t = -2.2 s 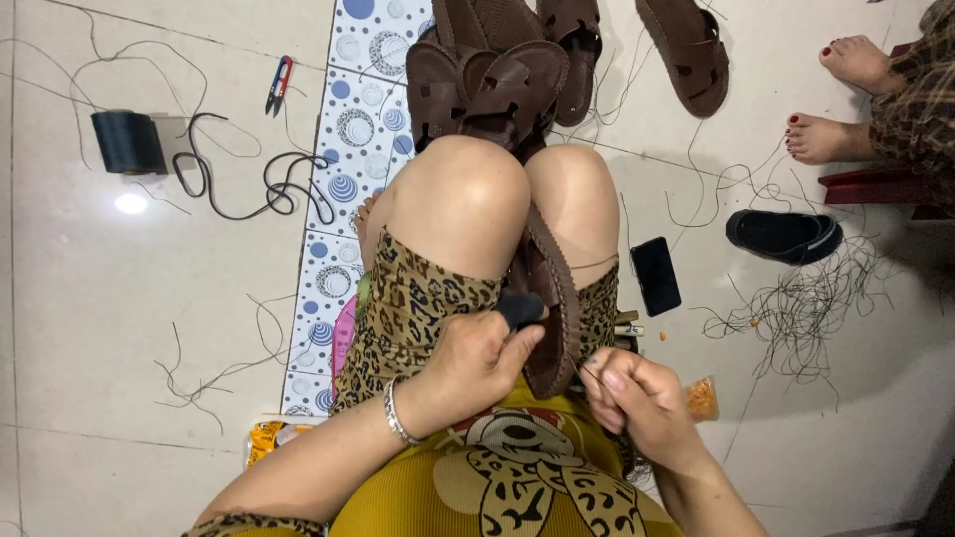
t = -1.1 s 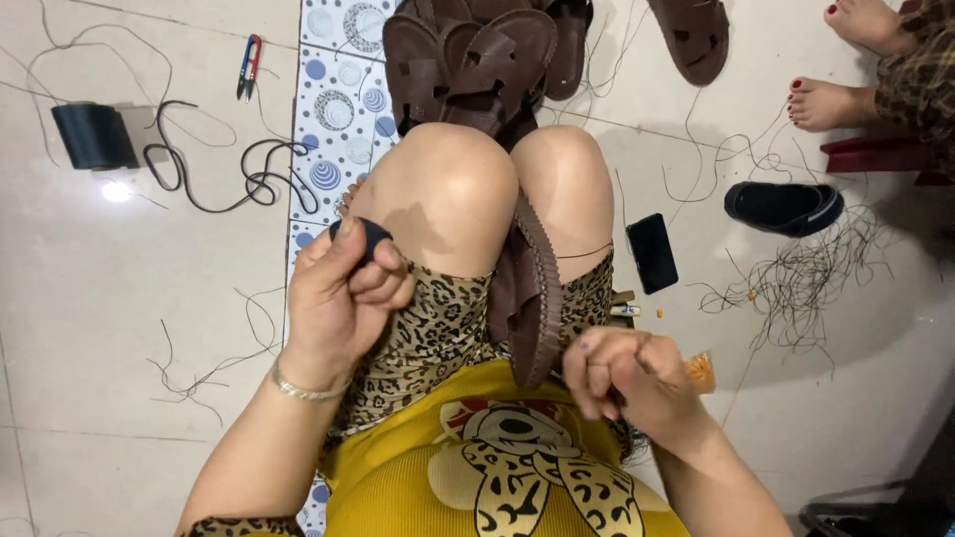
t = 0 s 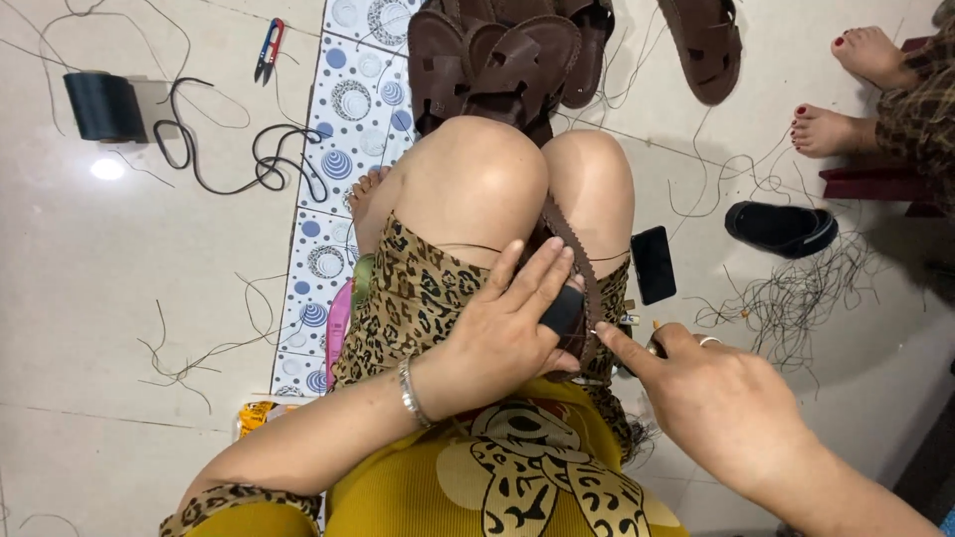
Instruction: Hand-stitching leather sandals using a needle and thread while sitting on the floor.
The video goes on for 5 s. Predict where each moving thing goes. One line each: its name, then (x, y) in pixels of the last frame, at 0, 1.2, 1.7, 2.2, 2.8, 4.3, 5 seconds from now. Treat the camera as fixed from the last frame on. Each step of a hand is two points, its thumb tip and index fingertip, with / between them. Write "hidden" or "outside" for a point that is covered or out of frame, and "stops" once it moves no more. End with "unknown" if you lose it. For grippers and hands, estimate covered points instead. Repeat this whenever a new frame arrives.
brown leather sandal: (567, 276) (563, 292) (562, 282) (553, 328) (538, 298) (548, 341) (542, 299)
stitching awl: (651, 346) (658, 348) (667, 401) (782, 374) (553, 387) (591, 381) (590, 377)
dark stitching thread: (485, 254) (606, 268) (618, 270) (500, 265) (574, 280) (589, 318) (581, 296)
left hand: (586, 372)/(566, 300) (533, 321)/(526, 334) (602, 383)/(551, 354) (408, 298)/(388, 288) (524, 385)/(480, 413) (507, 430)/(526, 419) (516, 377)/(547, 386)
right hand: (670, 379)/(610, 332) (699, 391)/(650, 331) (678, 386)/(659, 408) (853, 386)/(821, 357) (562, 398)/(552, 371) (573, 391)/(577, 355) (594, 401)/(569, 350)

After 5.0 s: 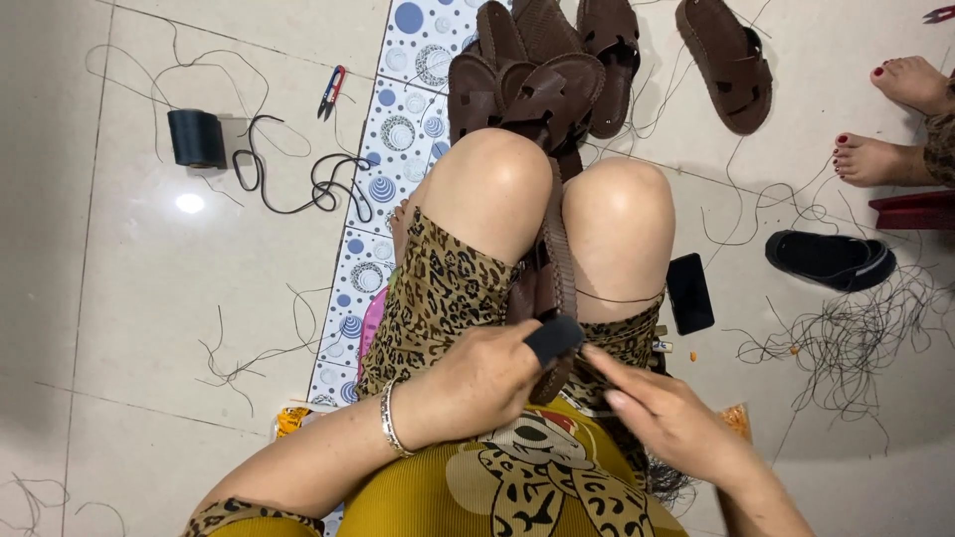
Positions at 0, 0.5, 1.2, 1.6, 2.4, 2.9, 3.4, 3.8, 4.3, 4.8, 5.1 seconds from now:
brown leather sandal: (548, 276) (554, 283) (545, 268) (577, 293) (645, 488) (635, 454) (617, 366) (640, 276) (594, 281) (609, 263) (602, 247)
stitching awl: (604, 373) (620, 373) (651, 364) (669, 359) (674, 403) hidden hidden hidden hidden (690, 290) (699, 261)
dark stitching thread: (597, 295) (606, 297) (628, 273) hidden hidden hidden (549, 331) (362, 267) (424, 228) (608, 238) (608, 238)
left hand: (524, 354)/(551, 359) (581, 370)/(564, 268) (562, 357)/(555, 316) (589, 426)/(582, 448) (568, 378)/(594, 306) (545, 385)/(498, 380) (495, 381)/(468, 393) (241, 282)/(232, 261) (285, 195)/(252, 167) (627, 285)/(618, 184) (629, 272)/(605, 198)
right hand: (608, 397)/(584, 347) (636, 348)/(615, 359) outside (684, 301)/(713, 235) (624, 413)/(592, 340) (612, 405)/(595, 333) (632, 344)/(677, 312) (656, 278)/(727, 241) (603, 307)/(659, 255) (687, 293)/(668, 246) (699, 279)/(660, 238)

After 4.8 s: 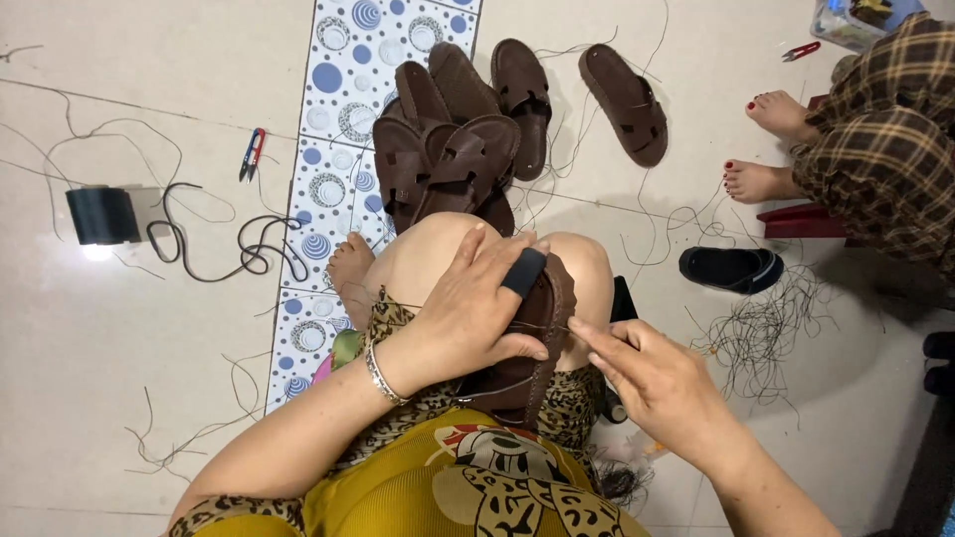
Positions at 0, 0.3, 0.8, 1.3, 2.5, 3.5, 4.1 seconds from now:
brown leather sandal: (530, 343) (524, 326) (529, 317) (533, 296) (524, 324) (519, 317) (519, 317)
stitching awl: (600, 362) (606, 332) (583, 316) (564, 309) (596, 349) (595, 334) (648, 294)
dark stitching thread: (522, 324) (522, 324) (520, 299) (534, 292) (543, 310) (466, 244) (573, 282)
left hand: (547, 363)/(529, 272) (548, 350)/(521, 282) (508, 331)/(503, 344) (538, 336)/(506, 341) (508, 282)/(504, 278) (334, 131)/(370, 138) (469, 323)/(490, 295)
right hand: (599, 361)/(577, 327) (608, 347)/(571, 315) (575, 326)/(576, 289) (559, 320)/(561, 282) (599, 346)/(597, 370) (580, 340)/(564, 340) (618, 319)/(619, 265)

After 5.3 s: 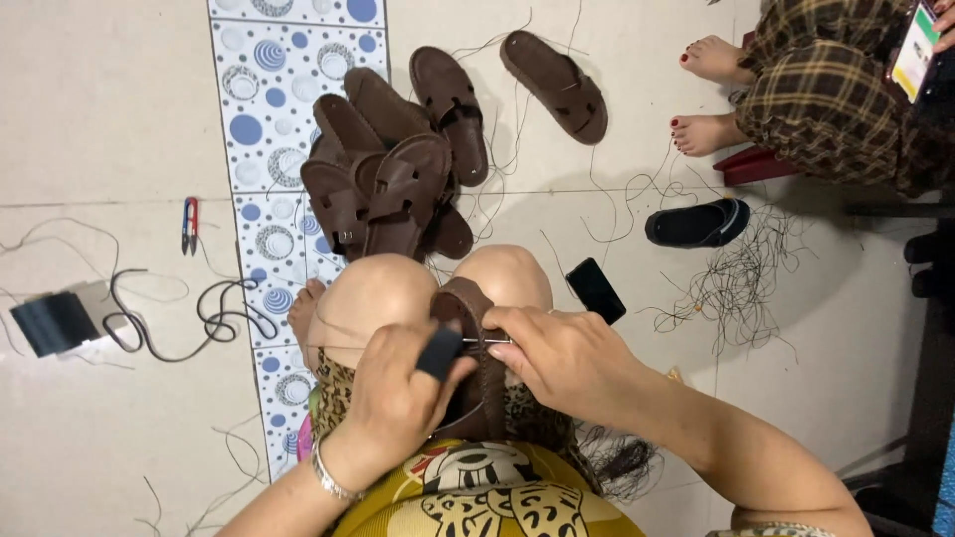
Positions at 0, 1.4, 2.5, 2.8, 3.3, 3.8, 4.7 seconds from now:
stitching awl: (495, 342) (547, 395) (547, 329) (558, 310) (536, 331) (479, 328) (492, 336)
dark stitching thread: (366, 336) (445, 346) (381, 314) (493, 309) (443, 349) (322, 326) (330, 354)
left hand: (468, 369)/(446, 328) (411, 338)/(409, 307) (295, 248)/(325, 255) (391, 351)/(392, 337) (398, 313)/(368, 306) (480, 355)/(433, 343) (446, 347)/(440, 370)
right hand: (496, 349)/(492, 324) (528, 379)/(500, 381) (548, 280)/(548, 325) (542, 345)/(525, 292) (550, 347)/(502, 331) (488, 338)/(480, 318) (507, 371)/(494, 323)

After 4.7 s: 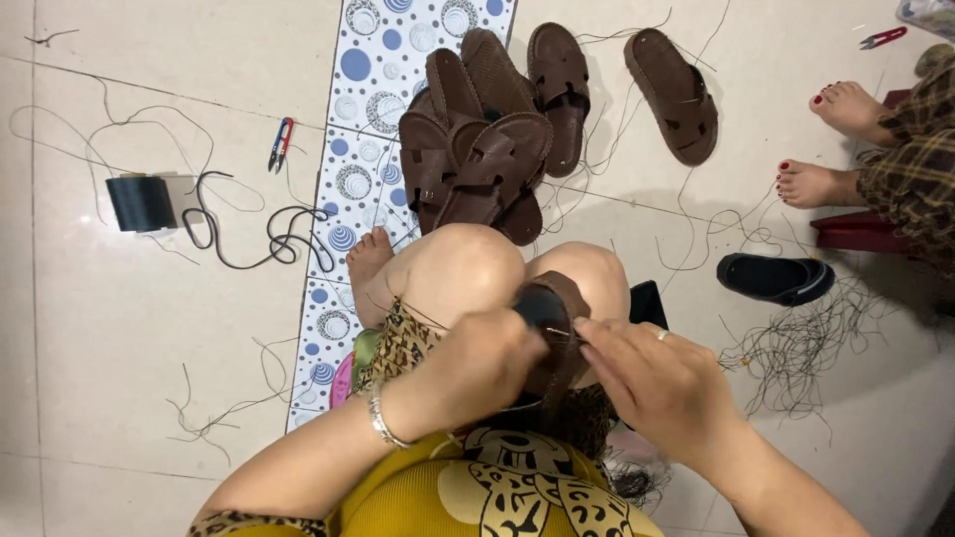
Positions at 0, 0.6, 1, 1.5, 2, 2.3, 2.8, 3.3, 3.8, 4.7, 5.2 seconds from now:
stitching awl: (582, 340) (634, 401) (822, 309) (627, 354) (678, 351) (650, 354) (620, 335) (585, 327) (581, 330) (640, 387) outside
dark stitching thread: (425, 313) (582, 358) (621, 309) (478, 267) (491, 275) (439, 299) (413, 287) (411, 281) (413, 286) (583, 348) (642, 333)
left hand: (534, 337)/(524, 358) (509, 310)/(524, 293) (485, 346)/(485, 342) (321, 148)/(374, 161) (568, 378)/(542, 360) (260, 208)/(252, 232) (570, 370)/(560, 270) (528, 346)/(502, 349) (535, 384)/(539, 369) (521, 321)/(530, 302) (480, 384)/(448, 398)
right hand: (588, 379)/(589, 329) (647, 398)/(628, 422) (783, 275)/(784, 284) (605, 362)/(588, 355) (645, 358)/(618, 334) (646, 370)/(617, 323) (641, 369)/(599, 327) (596, 342)/(592, 312) (591, 344)/(591, 313) (620, 382)/(606, 392) (915, 244)/(925, 226)

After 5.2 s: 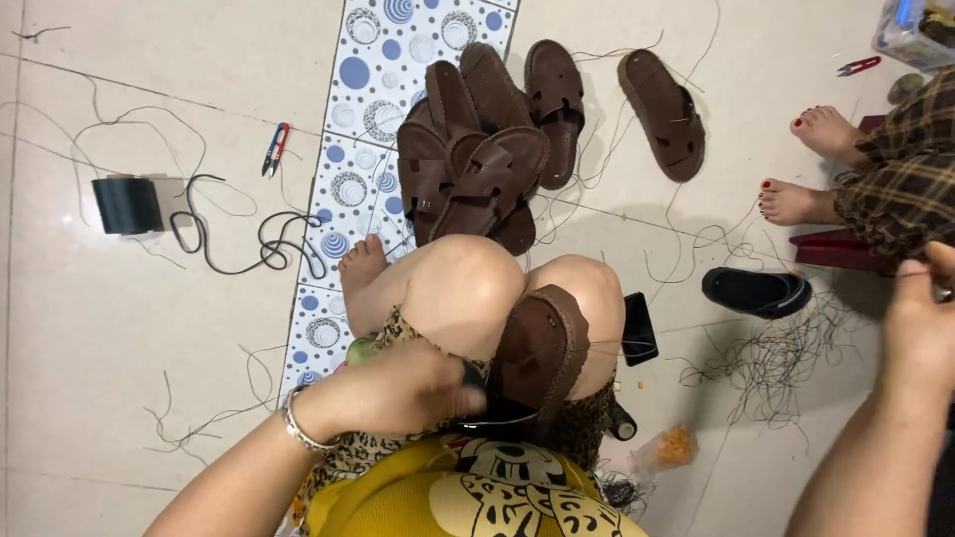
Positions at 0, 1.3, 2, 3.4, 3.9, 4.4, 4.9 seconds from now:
brown leather sandal: (534, 358) (554, 418) (552, 451) (548, 368) (534, 378) (548, 384) (533, 400)
stitching awl: (940, 286) hidden (609, 473) (563, 384) (580, 396) (678, 441) (651, 452)
dark stitching thread: (642, 343) (418, 282) (473, 408) hidden (551, 401) (597, 414) (575, 406)
left hand: (484, 393)/(452, 407) (238, 268)/(212, 283) (399, 477)/(372, 472) (550, 419)/(512, 369) (552, 463)/(551, 460) (541, 397)/(522, 401) (528, 386)/(533, 359)
right hand: (897, 260)/(906, 244) (574, 383)/(573, 308) (583, 438)/(620, 422) (573, 403)/(583, 379) (591, 410)/(582, 380) (657, 451)/(639, 396) (626, 444)/(620, 443)

